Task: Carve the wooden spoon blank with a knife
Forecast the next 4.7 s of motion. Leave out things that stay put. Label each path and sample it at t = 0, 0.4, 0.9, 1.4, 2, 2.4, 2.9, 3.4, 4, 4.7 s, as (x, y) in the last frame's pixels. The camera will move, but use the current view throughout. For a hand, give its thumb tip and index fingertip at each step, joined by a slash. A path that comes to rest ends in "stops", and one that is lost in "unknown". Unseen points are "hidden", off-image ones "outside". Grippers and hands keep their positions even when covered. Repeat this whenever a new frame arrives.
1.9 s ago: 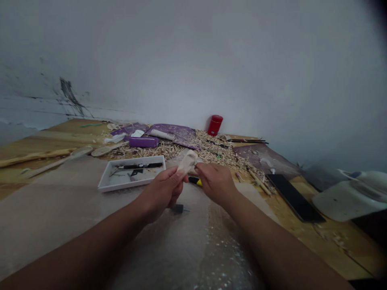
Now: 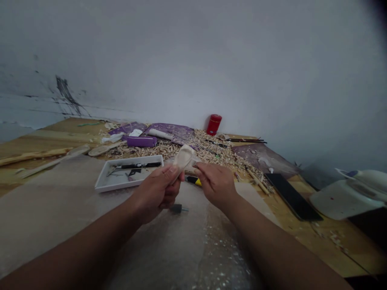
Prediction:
pale wooden spoon blank: (182, 161) (184, 164) (183, 165) (177, 157) (183, 164) (184, 164) (184, 163) (188, 171) (167, 166) (161, 163)
small metal carving bit: (194, 164) (196, 165) (192, 165) (179, 180) (193, 165) (190, 167) (194, 165) (194, 165) (185, 175) (183, 175)
left hand: (177, 167)/(181, 179) (182, 170)/(184, 181) (183, 172)/(184, 182) (173, 163)/(176, 178) (180, 168)/(180, 185) (181, 169)/(179, 184) (181, 169)/(180, 182) (185, 176)/(190, 178) (175, 165)/(177, 166) (171, 162)/(170, 165)
right hand: (199, 173)/(194, 167) (197, 173)/(194, 170) (196, 173)/(193, 175) (185, 186)/(183, 187) (196, 173)/(191, 167) (195, 174)/(191, 171) (193, 174)/(192, 178) (201, 166)/(195, 168) (190, 175)/(186, 179) (188, 183)/(189, 187)

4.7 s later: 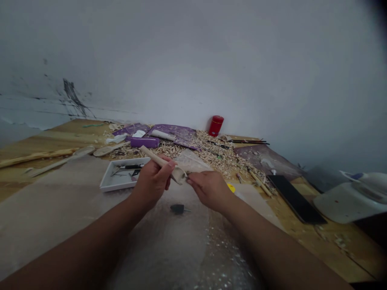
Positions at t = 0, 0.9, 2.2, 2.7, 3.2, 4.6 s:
pale wooden spoon blank: (164, 164) (165, 166) (172, 181) (170, 178) (173, 181) (180, 169)
small metal carving bit: (186, 176) (183, 182) (181, 186) (180, 189) (182, 186) (184, 179)
left hand: (174, 163)/(173, 167) (174, 164)/(171, 169) (178, 170)/(177, 178) (177, 169)/(176, 177) (179, 170)/(178, 179) (185, 174)/(187, 175)
right hand: (190, 185)/(191, 188) (188, 188)/(190, 191) (188, 189)/(190, 194) (186, 191)/(188, 196) (188, 189)/(190, 195) (191, 183)/(188, 184)

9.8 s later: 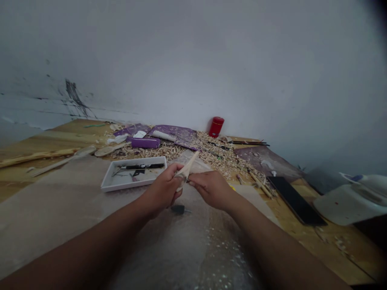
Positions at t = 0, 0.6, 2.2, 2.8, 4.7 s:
pale wooden spoon blank: (186, 168) (184, 170) hidden (184, 179) hidden
small metal carving bit: (187, 181) (199, 166) (190, 174) stops
left hand: (185, 179)/(190, 172) (183, 173)/(182, 175) unknown
right hand: (193, 185)/(192, 189) (203, 169)/(199, 170) (195, 177)/(195, 181) (198, 174)/(196, 175) (194, 175)/(195, 180)

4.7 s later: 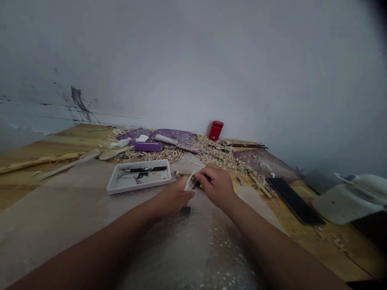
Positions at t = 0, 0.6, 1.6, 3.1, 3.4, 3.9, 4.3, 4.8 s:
small metal carving bit: (195, 178) (193, 173) (191, 176) (191, 176) (191, 175) (195, 170) stops

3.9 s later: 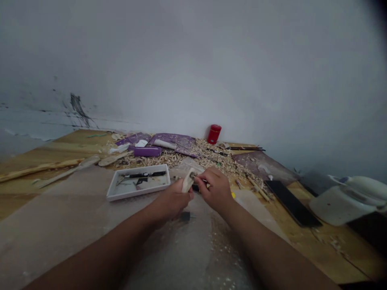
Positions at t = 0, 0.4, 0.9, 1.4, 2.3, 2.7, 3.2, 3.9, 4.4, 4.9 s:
small metal carving bit: (193, 176) (192, 180) (193, 178) (191, 184) (193, 184) (195, 183) (194, 182) (192, 181) (195, 177) (196, 178)
left hand: (193, 196)/(191, 194) (194, 195)/(193, 192) (194, 194)/(194, 192) (195, 194)/(194, 193) (195, 196)/(194, 194) (194, 198)/(194, 195) (195, 196)/(193, 195) (193, 191)/(189, 192) (191, 188)/(189, 191) (189, 181)/(191, 194)

